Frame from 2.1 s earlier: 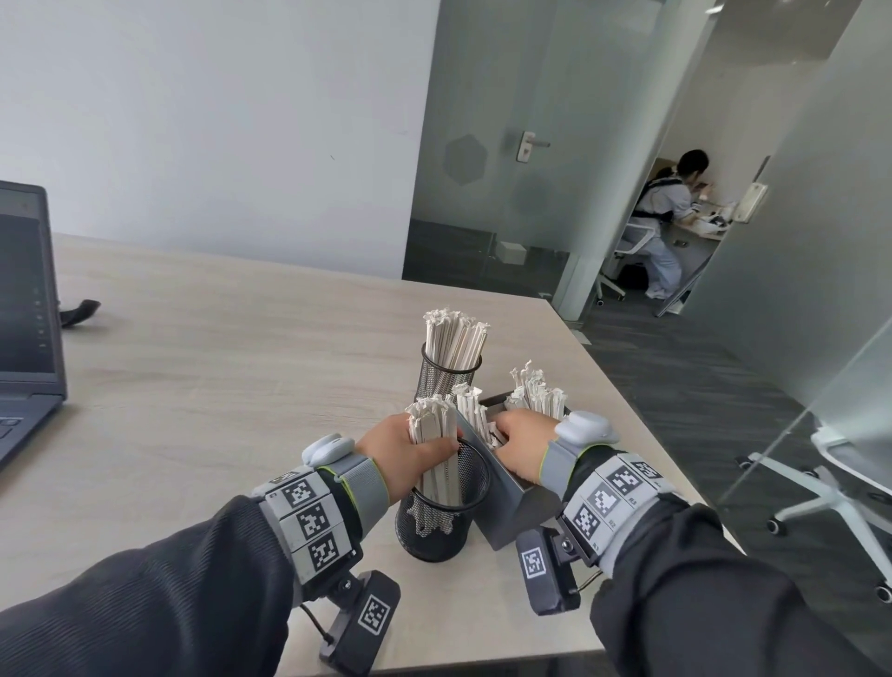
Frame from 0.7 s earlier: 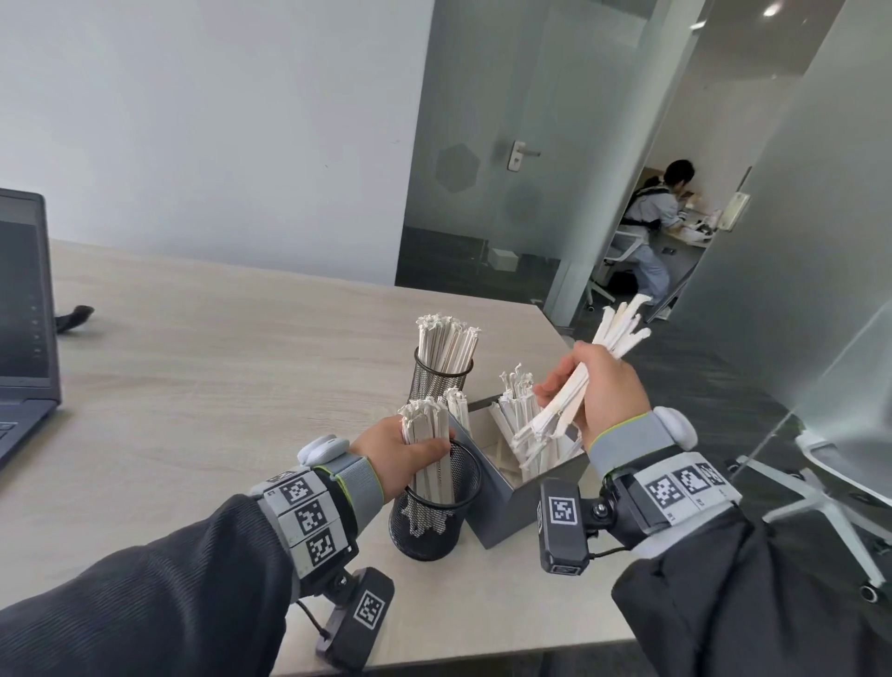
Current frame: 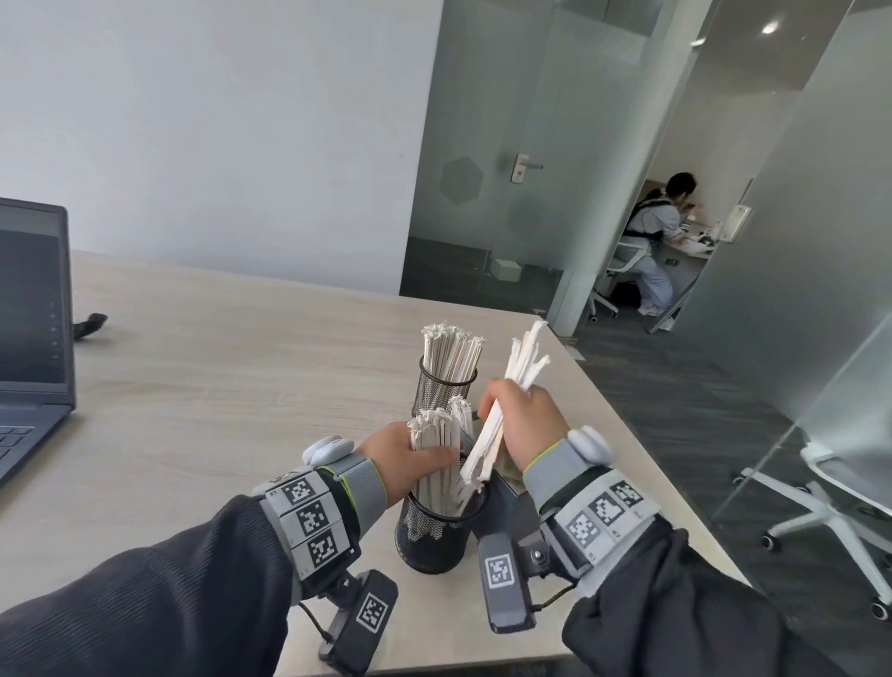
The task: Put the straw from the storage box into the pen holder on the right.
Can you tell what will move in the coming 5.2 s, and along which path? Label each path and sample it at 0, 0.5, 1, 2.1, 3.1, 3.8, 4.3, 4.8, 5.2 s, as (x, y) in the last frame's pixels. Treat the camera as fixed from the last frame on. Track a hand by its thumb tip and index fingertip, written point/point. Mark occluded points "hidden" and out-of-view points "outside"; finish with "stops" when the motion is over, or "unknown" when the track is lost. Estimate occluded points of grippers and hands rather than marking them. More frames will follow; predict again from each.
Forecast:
small bunch of paper-wrapped straws: (503, 405) (460, 439) hidden hidden hidden hidden hidden hidden hidden
slim bunch of paper-wrapped straws: hidden hidden hidden (471, 421) (500, 427) hidden hidden hidden hidden
thick bunch of paper-wrapped straws: hidden hidden hidden hidden hidden hidden (532, 434) (522, 427) (520, 419)
left hand: (453, 445)/(448, 456) (462, 467)/(459, 439) (469, 467)/(451, 437) (458, 450)/(446, 420) (465, 446)/(448, 423) (468, 466)/(455, 418) (466, 453)/(450, 428) stops
right hand: (491, 390)/(485, 421) (440, 418)/(463, 427) (478, 397)/(460, 408) (457, 426)/(470, 431) (510, 366)/(501, 404) (461, 398)/(461, 421) (537, 399)/(531, 410) (504, 442)/(528, 445) (476, 450)/(518, 449)

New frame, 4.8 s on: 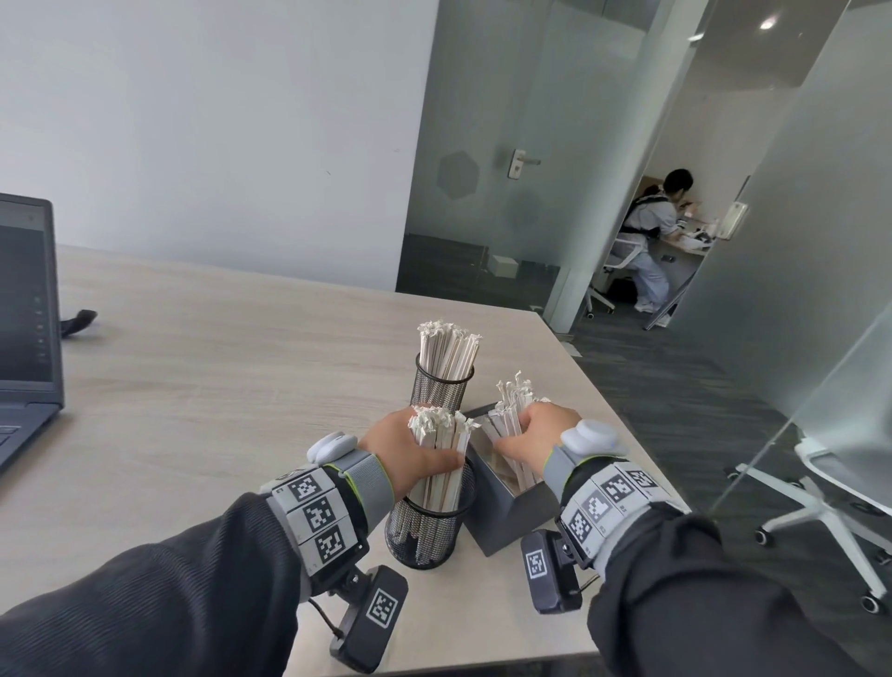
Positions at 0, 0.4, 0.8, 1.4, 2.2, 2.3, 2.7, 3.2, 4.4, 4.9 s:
thick bunch of paper-wrapped straws: (519, 426) (517, 418) (527, 417) (524, 420) (543, 408) (552, 406) (579, 414) (514, 422) (467, 425) (454, 457)
left hand: (463, 452)/(447, 427) (464, 453)/(448, 430) (463, 455)/(450, 430) (464, 453)/(450, 429) (463, 454)/(449, 430) (463, 455)/(450, 430) (460, 451)/(444, 427) (457, 444)/(443, 425) (472, 468)/(457, 406) (452, 457)/(441, 429)
right hand: (501, 441)/(524, 444) (472, 449)/(514, 448) (495, 460)/(498, 451) (494, 470)/(493, 472) (514, 407)/(524, 419) (526, 404)/(529, 417) (561, 404)/(557, 416) (500, 403)/(495, 419) (444, 421)/(492, 342) (455, 426)/(456, 409)

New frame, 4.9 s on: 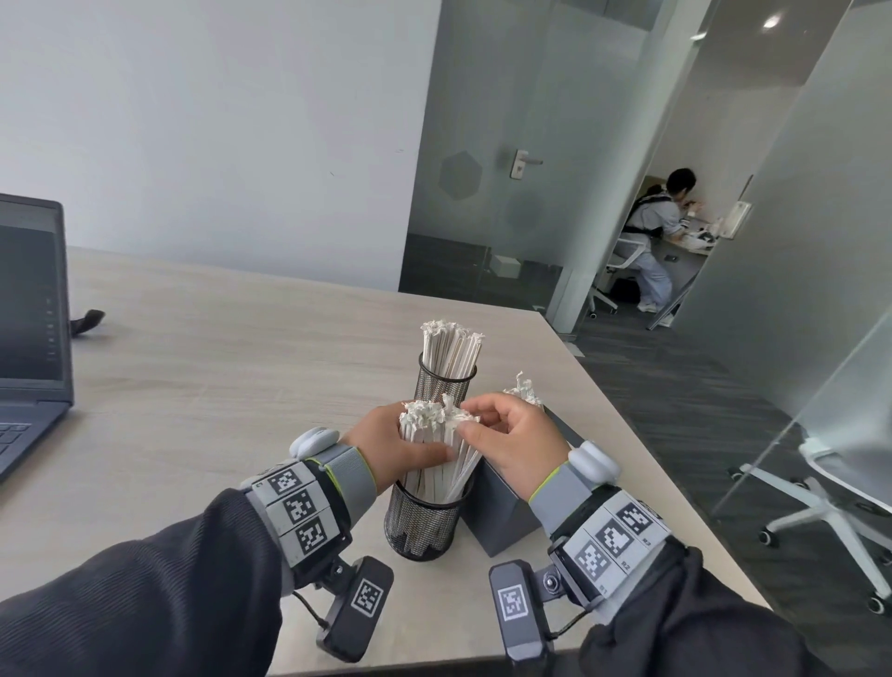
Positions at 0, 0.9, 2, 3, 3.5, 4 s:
thick bunch of paper-wrapped straws: hidden (524, 437) (516, 411) hidden hidden hidden
right hand: (458, 423)/(459, 407) (518, 393)/(507, 392) (489, 447)/(523, 426) (471, 437)/(505, 419) (494, 430)/(511, 412) (504, 416)/(499, 407)

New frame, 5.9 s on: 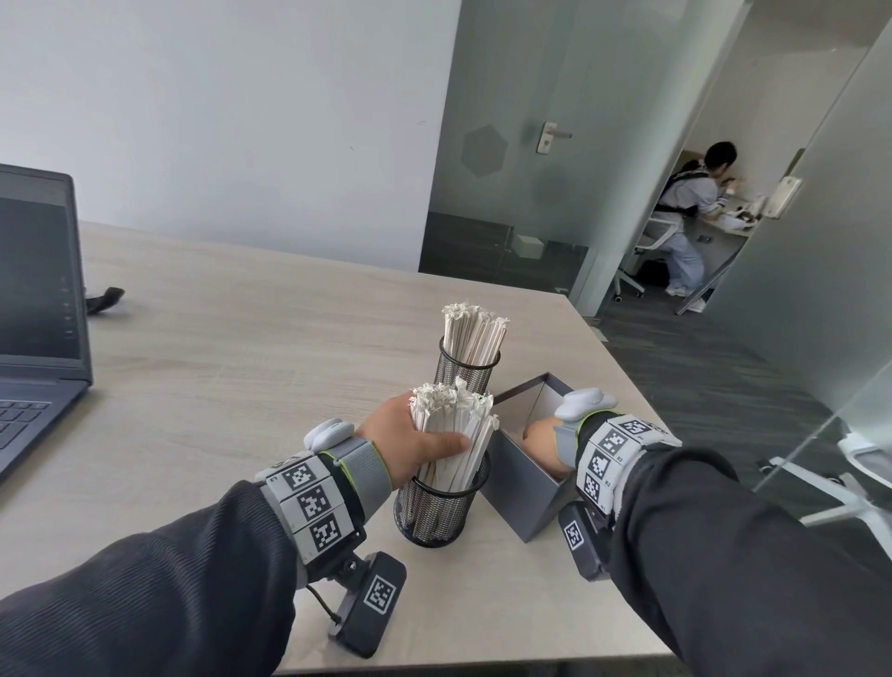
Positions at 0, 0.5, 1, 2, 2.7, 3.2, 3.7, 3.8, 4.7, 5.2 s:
black mesh pen holder: (438, 503) (438, 503) (438, 503) (438, 503) (438, 503) (438, 503) (438, 503) (438, 503) (429, 513) (416, 485)
thick bunch of paper-wrapped straws: hidden hidden (513, 438) (550, 384) (566, 369) (506, 397) (471, 423) (471, 426) hidden hidden
left hand: (470, 437)/(457, 412) (470, 438)/(456, 411) (470, 437)/(458, 412) (470, 438)/(456, 413) (471, 436)/(455, 415) (464, 416)/(458, 410) (467, 466)/(455, 399) (467, 466)/(458, 398) (456, 463)/(459, 383) (448, 468)/(420, 371)

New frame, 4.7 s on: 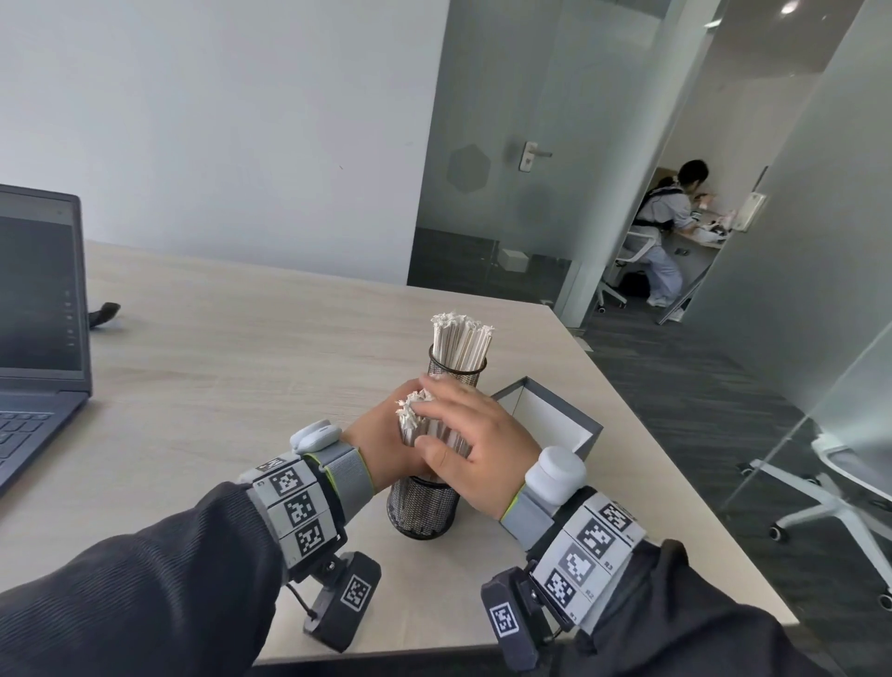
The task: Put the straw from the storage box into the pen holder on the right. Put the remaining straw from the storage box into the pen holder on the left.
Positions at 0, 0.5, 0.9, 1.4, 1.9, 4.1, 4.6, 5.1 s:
black mesh pen holder: (422, 505) (409, 481) (394, 430) stops
gray storage box: (544, 441) (544, 441) (531, 450) (561, 459) (629, 468) (704, 536) (714, 538) (698, 534)
left hand: (447, 459)/(449, 386) (439, 464)/(412, 376) (415, 393)/(377, 318) (453, 380)/(445, 328) (539, 450)/(488, 390) (542, 511)/(540, 414) stops
right hand: (422, 436)/(413, 392) (535, 377)/(520, 407) (523, 419)/(526, 460) (534, 421)/(542, 459) (561, 463)/(538, 472) unknown

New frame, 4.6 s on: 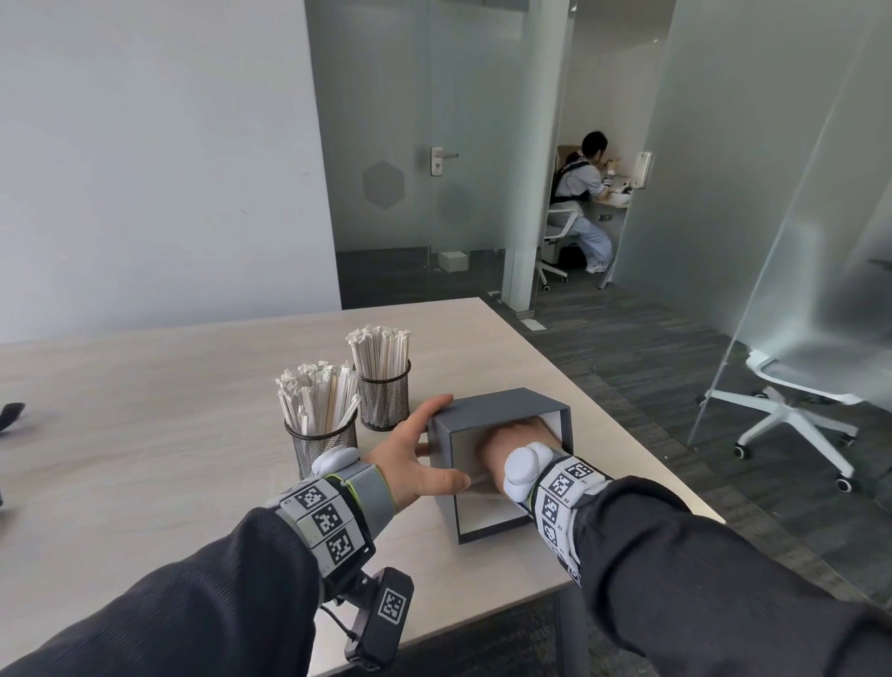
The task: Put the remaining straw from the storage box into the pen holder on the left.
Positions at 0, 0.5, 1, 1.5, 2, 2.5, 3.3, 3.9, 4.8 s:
black mesh pen holder: (323, 444) (323, 444) (323, 444) (323, 444) (323, 444) (323, 444) (322, 448) (333, 436) (328, 415)
gray storage box: (499, 461) (497, 460) (486, 451) (477, 456) (453, 461) (446, 469) (461, 464) (476, 415) (473, 402)
few paper-wrapped straws: hidden hidden (482, 459) (497, 361) (431, 315) (389, 358) hidden hidden hidden
left hand: (466, 486)/(454, 397) (466, 484)/(452, 396) (462, 455)/(438, 395) (441, 426)/(423, 421) (419, 431)/(412, 433) (414, 432)/(415, 425) (372, 427)/(377, 425) (333, 407)/(334, 410) (325, 395)/(329, 397)

